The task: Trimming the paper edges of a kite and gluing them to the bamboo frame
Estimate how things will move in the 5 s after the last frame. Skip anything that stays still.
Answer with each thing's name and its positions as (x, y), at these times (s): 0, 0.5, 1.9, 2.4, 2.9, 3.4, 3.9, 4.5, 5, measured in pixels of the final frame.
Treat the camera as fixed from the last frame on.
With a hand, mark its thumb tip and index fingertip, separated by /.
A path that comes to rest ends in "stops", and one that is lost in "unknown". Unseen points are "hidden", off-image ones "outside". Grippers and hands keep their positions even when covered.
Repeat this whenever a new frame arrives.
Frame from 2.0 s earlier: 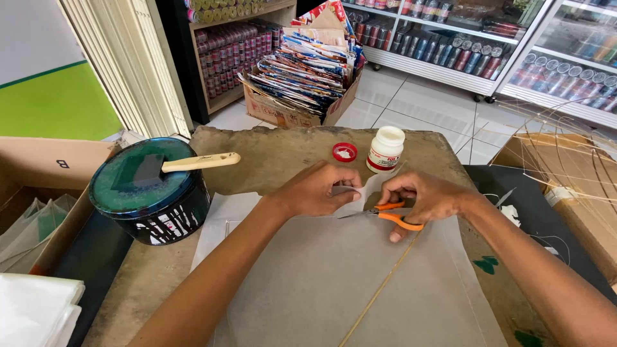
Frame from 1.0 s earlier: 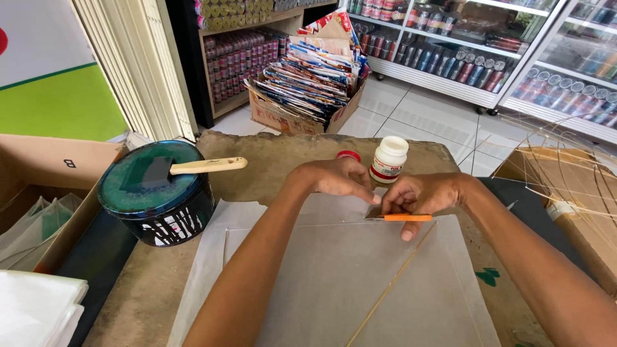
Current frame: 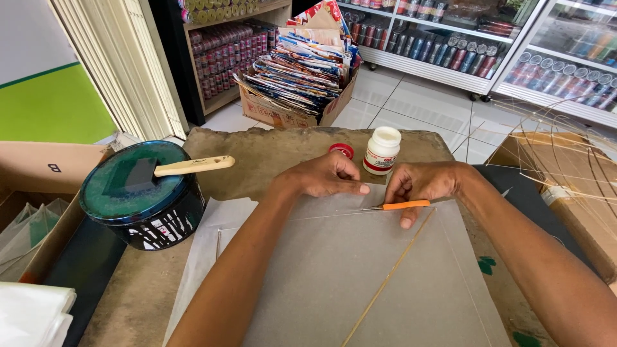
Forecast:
orange-handled scissors: (389, 206) (387, 207) (377, 209) (376, 209) (375, 208) (374, 208) (369, 208) (365, 208) (364, 208)
right hand: (405, 232)/(385, 216) (404, 231)/(383, 215) (394, 232)/(375, 218) (393, 231)/(375, 216) (392, 232)/(376, 217) (389, 232)/(373, 217) (386, 231)/(370, 216) (382, 232)/(369, 217) (381, 231)/(368, 217)

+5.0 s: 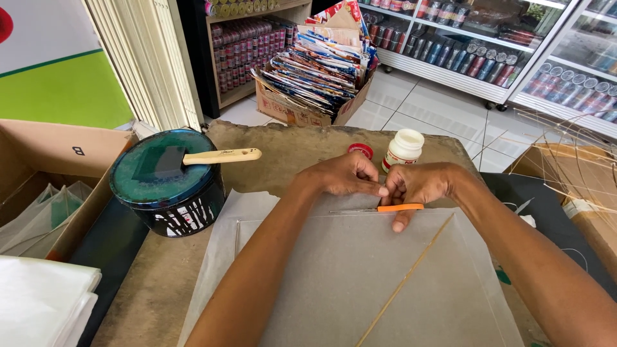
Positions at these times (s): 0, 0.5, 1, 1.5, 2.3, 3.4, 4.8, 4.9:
orange-handled scissors: (382, 208) (379, 210) (392, 214) (397, 214) (394, 213) (388, 212) (384, 210) (383, 211)
white paper kite with bamboo frame: (363, 276) (365, 277) (373, 282) (382, 283) (381, 281) (377, 279) (374, 284) (374, 283)
left hand: (381, 196)/(371, 197) (387, 194)/(373, 197) (362, 204)/(346, 189) (346, 197)/(344, 197) (345, 197)/(344, 194) stops
right hand: (398, 233)/(386, 217) (396, 234)/(382, 219) (408, 241)/(391, 224) (414, 241)/(397, 224) (408, 241)/(393, 224) (401, 239)/(388, 224) stops

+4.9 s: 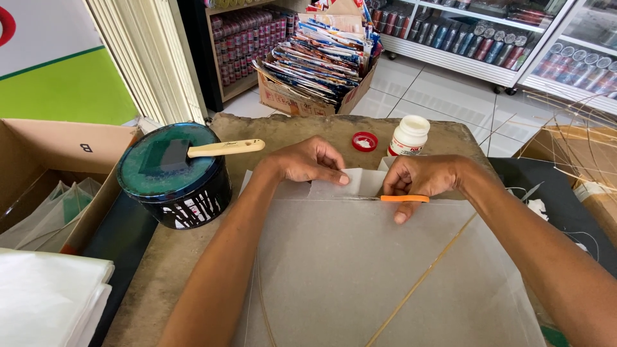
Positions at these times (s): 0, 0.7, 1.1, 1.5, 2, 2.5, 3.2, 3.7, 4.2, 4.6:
orange-handled scissors: (387, 199) (383, 199) (383, 198) (380, 197) (378, 197) (375, 197) (375, 195) (369, 195) stops
left hand: (345, 185)/(346, 180) (358, 185)/(352, 185) stops
right hand: (401, 225)/(387, 209) (397, 226)/(386, 212) (397, 224)/(384, 210) (395, 224)/(383, 209) (393, 223)/(380, 209) (390, 223)/(379, 208) (390, 220)/(377, 206) (384, 221)/(372, 205) stops

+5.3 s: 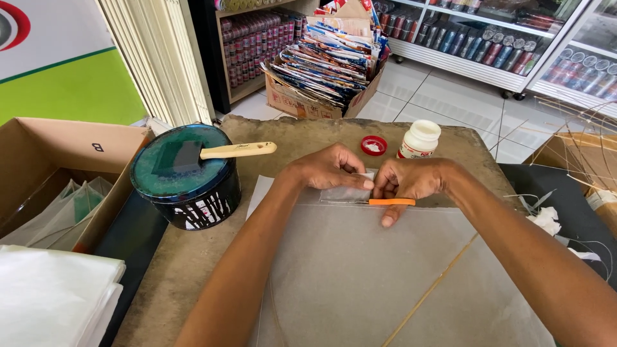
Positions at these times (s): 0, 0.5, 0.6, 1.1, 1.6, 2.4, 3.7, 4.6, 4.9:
orange-handled scissors: (373, 201) (371, 203) (372, 203) (373, 202) (381, 207) (388, 208) (375, 205) stops
white paper kite with bamboo frame: (390, 278) (393, 279) (393, 279) (391, 278) (396, 283) (403, 283) (396, 281) stops
left hand: (369, 188)/(361, 187) (372, 186)/(361, 187) (372, 178)/(356, 184) (353, 185)/(330, 185) (365, 185)/(336, 191) (357, 192)/(331, 199) (355, 189)/(335, 197) stops
right hand: (388, 228)/(376, 212) (385, 230)/(376, 214) (388, 230)/(377, 214) (387, 228)/(379, 214) (397, 236)/(384, 219) (404, 236)/(393, 221) (388, 232)/(383, 218) stops

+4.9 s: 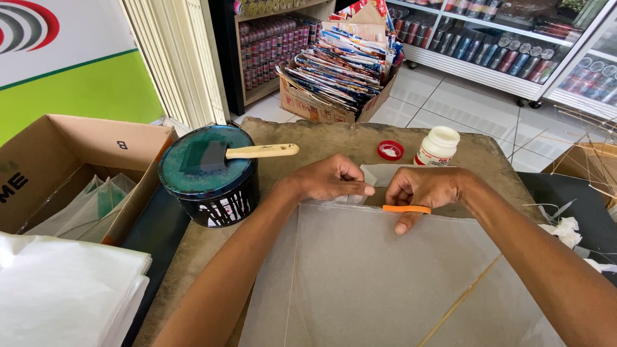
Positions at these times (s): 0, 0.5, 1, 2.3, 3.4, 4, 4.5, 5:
left hand: (371, 194)/(352, 200) (371, 194)/(352, 200) (371, 194)/(353, 200) (370, 194)/(352, 201) (362, 173)/(345, 188) (363, 185)/(340, 191) stops

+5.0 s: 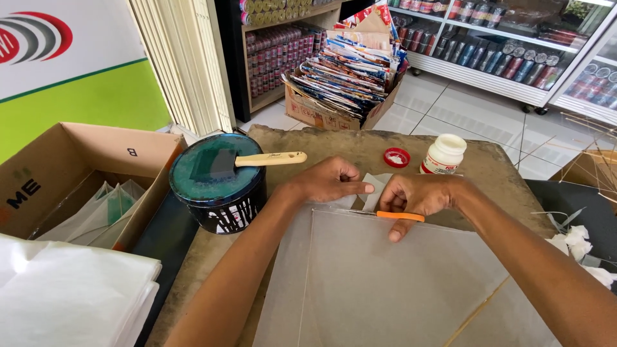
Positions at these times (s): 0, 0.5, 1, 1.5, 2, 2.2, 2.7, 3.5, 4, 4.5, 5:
orange-handled scissors: (381, 214) (380, 214) (378, 214) (377, 214) (374, 213) (373, 213) (372, 212) (370, 213) stops
left hand: (368, 192)/(347, 198) (367, 192)/(345, 197) (368, 191)/(345, 197) (368, 190)/(347, 197) (368, 192)/(346, 198) (368, 191)/(346, 196) (368, 190)/(347, 197) (360, 175)/(333, 194) (362, 174)/(334, 193) (362, 174)/(333, 193) (361, 167)/(331, 186)
right hand: (393, 244)/(389, 229) (390, 242)/(387, 228) (387, 243)/(388, 229) (388, 242)/(388, 227) (385, 242)/(384, 228) (384, 241)/(384, 227) (384, 241)/(383, 227) (381, 243)/(379, 228) (380, 242)/(378, 228) (376, 245)/(371, 230) (376, 241)/(372, 226)

